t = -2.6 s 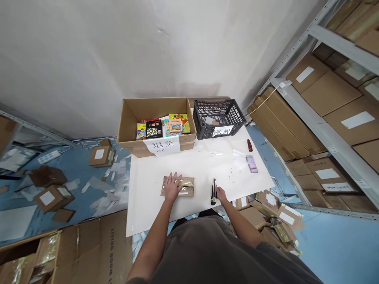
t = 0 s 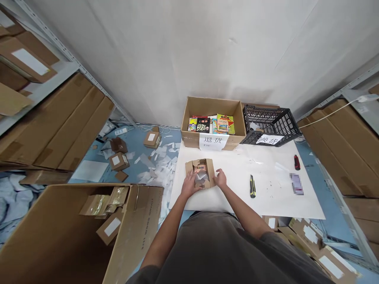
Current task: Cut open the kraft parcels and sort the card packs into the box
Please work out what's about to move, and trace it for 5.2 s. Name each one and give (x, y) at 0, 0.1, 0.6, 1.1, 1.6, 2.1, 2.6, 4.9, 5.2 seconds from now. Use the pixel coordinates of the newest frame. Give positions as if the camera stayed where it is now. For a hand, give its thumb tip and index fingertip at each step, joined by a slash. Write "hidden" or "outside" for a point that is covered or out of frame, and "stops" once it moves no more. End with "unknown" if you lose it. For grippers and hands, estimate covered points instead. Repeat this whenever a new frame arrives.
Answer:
small kraft parcel: (200, 174) (201, 174) (202, 174) (203, 175) (203, 176) (197, 174) (189, 171) (186, 171) (186, 171)
peach-colored card pack: (201, 170) (201, 170) (198, 171) (196, 172) (194, 173) (206, 165) hidden (250, 176) (290, 175)
white translucent wrapping sheet: (200, 179) (200, 179) (200, 179) (200, 179) (198, 181) (206, 177) hidden (218, 190) (218, 190)
right hand: (214, 176)/(216, 172) (215, 175)/(213, 172) (210, 175)/(209, 173) (199, 178)/(197, 169) (200, 176)/(197, 172) (214, 168)/(211, 165) unknown

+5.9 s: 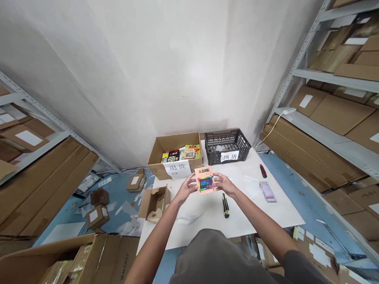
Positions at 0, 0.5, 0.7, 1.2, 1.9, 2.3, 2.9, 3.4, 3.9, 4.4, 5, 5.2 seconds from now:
peach-colored card pack: (205, 180) (206, 174) (207, 180) (208, 177) (207, 181) (196, 183) (186, 161) (191, 152) stops
white translucent wrapping sheet: (189, 219) (189, 219) (189, 219) (189, 219) (189, 219) (189, 219) (189, 219) (189, 219) (188, 217) (204, 212) (152, 200) (155, 201)
left hand: (198, 185)/(195, 174) (204, 182)/(199, 167) (201, 187)/(198, 171) (211, 186)/(207, 172) (201, 187)/(199, 173) (189, 190)/(185, 174) (175, 163)/(174, 154) (177, 169)/(177, 164) (188, 223)/(186, 214) (204, 215)/(203, 203) (151, 218)/(153, 208) (153, 222)/(154, 210)
right hand: (213, 185)/(211, 174) (211, 183)/(213, 168) (215, 185)/(213, 171) (210, 188)/(209, 171) (214, 187)/(213, 174) (203, 183)/(199, 172) (185, 158)/(187, 152) (191, 168)/(191, 166) (201, 220)/(198, 214) (204, 212)/(205, 209) (157, 202)/(156, 198) (155, 211)/(156, 204)

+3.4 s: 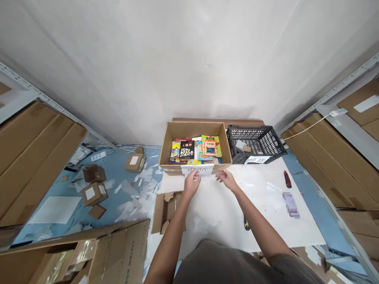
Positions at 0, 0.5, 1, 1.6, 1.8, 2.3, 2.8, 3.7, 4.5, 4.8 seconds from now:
small kraft parcel: (168, 212) (168, 212) (168, 212) (172, 213) (172, 210) (174, 210) (237, 213) outside hidden hidden
white translucent wrapping sheet: (204, 223) (204, 224) (227, 225) (171, 205) (174, 204) (174, 207) (236, 206) hidden hidden hidden
left hand: (200, 176)/(199, 167) (206, 231)/(202, 220) (230, 232)/(225, 215) (167, 231)/(168, 217) (168, 232)/(168, 217) (164, 233)/(167, 232) (231, 240)/(231, 240) outside outside/(170, 277) outside
right hand: (218, 175)/(216, 170) (218, 226)/(214, 219) (230, 229)/(228, 220) (174, 212)/(172, 205) (170, 219)/(169, 210) (182, 231)/(180, 220) (248, 241)/(246, 240) outside (212, 274)/(207, 258) outside

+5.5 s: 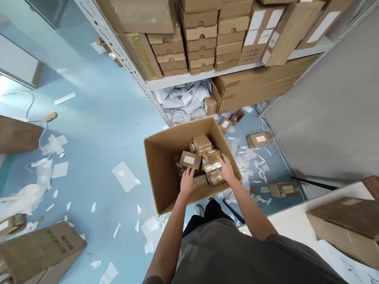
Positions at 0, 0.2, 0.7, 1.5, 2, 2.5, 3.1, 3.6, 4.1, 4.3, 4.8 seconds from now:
small kraft parcel: (202, 144) (202, 144) (200, 141) (192, 144) (239, 196) outside outside outside outside outside outside
left hand: (195, 182)/(194, 168) (197, 167)/(195, 154) (201, 150)/(204, 144) (189, 157)/(194, 143) (222, 206)/(239, 201) (293, 283)/outside outside outside unknown
right hand: (218, 168)/(216, 156) (211, 156)/(209, 145) (206, 152)/(204, 141) (202, 156)/(197, 140) (243, 216)/(243, 198) outside outside outside outside outside outside

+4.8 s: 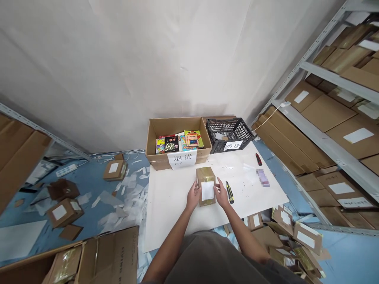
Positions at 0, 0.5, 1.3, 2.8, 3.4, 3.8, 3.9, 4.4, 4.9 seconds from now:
yellow and black utility knife: (229, 192) (229, 192) (229, 192) (228, 188) hidden hidden hidden (228, 213) (227, 186)
left hand: (201, 189)/(196, 180) (209, 199)/(198, 187) (203, 194)/(192, 184) (205, 202)/(200, 181) (209, 202)/(203, 180) (208, 202)/(203, 181) (208, 201)/(203, 181) (209, 201)/(203, 180) (213, 200)/(207, 183)
right hand: (213, 188)/(216, 178) (216, 198)/(214, 184) (211, 192)/(211, 179) (226, 193)/(227, 186) (210, 184)/(208, 176) (209, 187)/(206, 177) (209, 187)/(206, 177) (221, 210)/(216, 201) (222, 192)/(228, 183)

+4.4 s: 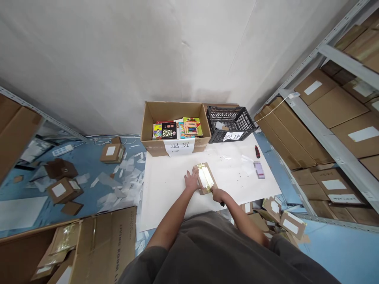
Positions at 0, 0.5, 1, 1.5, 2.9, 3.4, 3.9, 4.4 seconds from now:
yellow and black utility knife: (221, 202) (223, 176) (217, 172) (220, 187) (218, 192) (216, 190) (219, 188) (216, 185)
left hand: (203, 189)/(199, 169) (208, 188)/(202, 172) (206, 192)/(207, 184) (206, 193)/(205, 183) (205, 182)/(201, 172) (204, 181)/(201, 174) (204, 180)/(201, 174) (203, 180)/(198, 174)
right hand: (215, 198)/(210, 190) (217, 181)/(224, 173) (210, 180)/(216, 169) (219, 187)/(219, 187) (218, 192)/(217, 191) (216, 193)/(217, 191) (222, 190)/(223, 188) (210, 185)/(215, 184)

